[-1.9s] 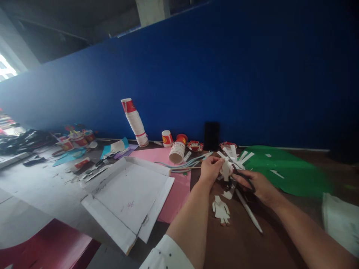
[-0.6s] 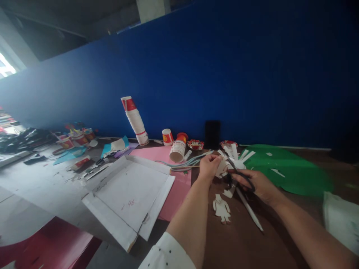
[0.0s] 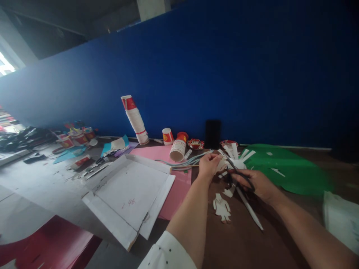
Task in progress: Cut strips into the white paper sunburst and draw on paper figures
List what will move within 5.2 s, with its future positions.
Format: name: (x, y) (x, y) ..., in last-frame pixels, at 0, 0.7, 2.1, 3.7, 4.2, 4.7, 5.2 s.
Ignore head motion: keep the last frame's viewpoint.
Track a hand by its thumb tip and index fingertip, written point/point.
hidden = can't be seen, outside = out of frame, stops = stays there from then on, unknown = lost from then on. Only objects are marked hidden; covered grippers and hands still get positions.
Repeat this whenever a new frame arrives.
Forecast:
white paper figure cutout: (222, 164) (221, 159) (220, 159) (215, 156) (217, 156) stops
left hand: (221, 155)/(220, 159) (229, 158)/(225, 159) (228, 159)/(224, 159) (226, 153)/(223, 157) (230, 156)/(227, 158) stops

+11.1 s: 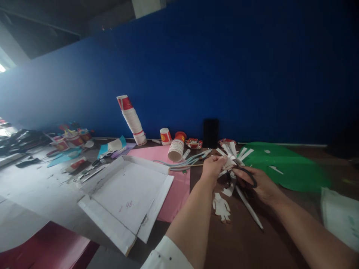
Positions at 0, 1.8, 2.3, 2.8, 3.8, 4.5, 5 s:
black-handled scissors: (237, 170) (235, 170) (234, 171) (235, 170) (234, 169) (248, 166) (246, 166)
right hand: (233, 168)/(238, 180) (231, 169)/(229, 174) (231, 169)/(229, 174) (231, 170)/(228, 172) (232, 168)/(230, 168) (239, 164)/(236, 162) (238, 164)/(236, 158)

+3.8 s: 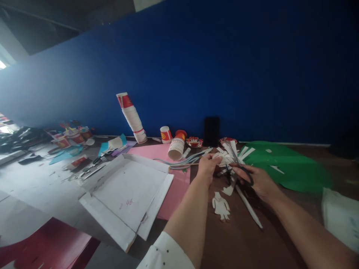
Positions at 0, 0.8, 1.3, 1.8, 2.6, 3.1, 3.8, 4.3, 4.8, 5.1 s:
black-handled scissors: (234, 169) (248, 166) (247, 166) (245, 166) (254, 164) (251, 164) (245, 167) (248, 168) (237, 170) (233, 171)
white paper figure cutout: (223, 158) (227, 161) (229, 162) (228, 163) (216, 161) (219, 160) (224, 157) (231, 159) (219, 149) (220, 149)
left hand: (224, 156)/(218, 157) (224, 161)/(219, 153) (227, 162)/(223, 155) (230, 164)/(225, 158) (210, 158)/(206, 152) (215, 157)/(210, 151) (222, 156)/(220, 155) (239, 163)/(234, 164) (225, 154)/(221, 156) (225, 153)/(221, 156)
right hand: (233, 167)/(230, 167) (239, 163)/(237, 161) (239, 164)/(237, 158) (237, 164)/(235, 160) (244, 161)/(242, 161) (240, 163)/(240, 160) (237, 163)/(237, 157) (237, 163)/(237, 157) (231, 168)/(226, 167) (227, 172)/(222, 173)

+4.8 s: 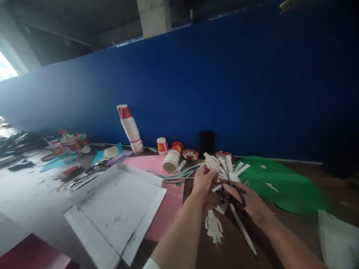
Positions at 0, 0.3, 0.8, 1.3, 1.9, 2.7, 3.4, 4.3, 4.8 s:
right hand: (224, 184)/(219, 183) (220, 189)/(216, 188) (222, 186)/(219, 192) (221, 187)/(219, 191) (221, 186)/(225, 199) (221, 186)/(219, 189) stops

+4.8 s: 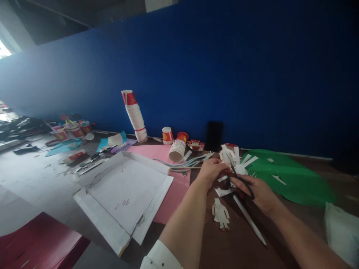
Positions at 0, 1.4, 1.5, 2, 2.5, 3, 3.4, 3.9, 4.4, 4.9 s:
right hand: (230, 178)/(226, 180) (231, 177)/(235, 190) (231, 177)/(236, 190) (230, 178)/(234, 190) (231, 177)/(228, 182) (230, 178)/(227, 183) (230, 178)/(225, 177) (230, 179)/(227, 182) (230, 178)/(229, 184) (230, 178)/(226, 178)

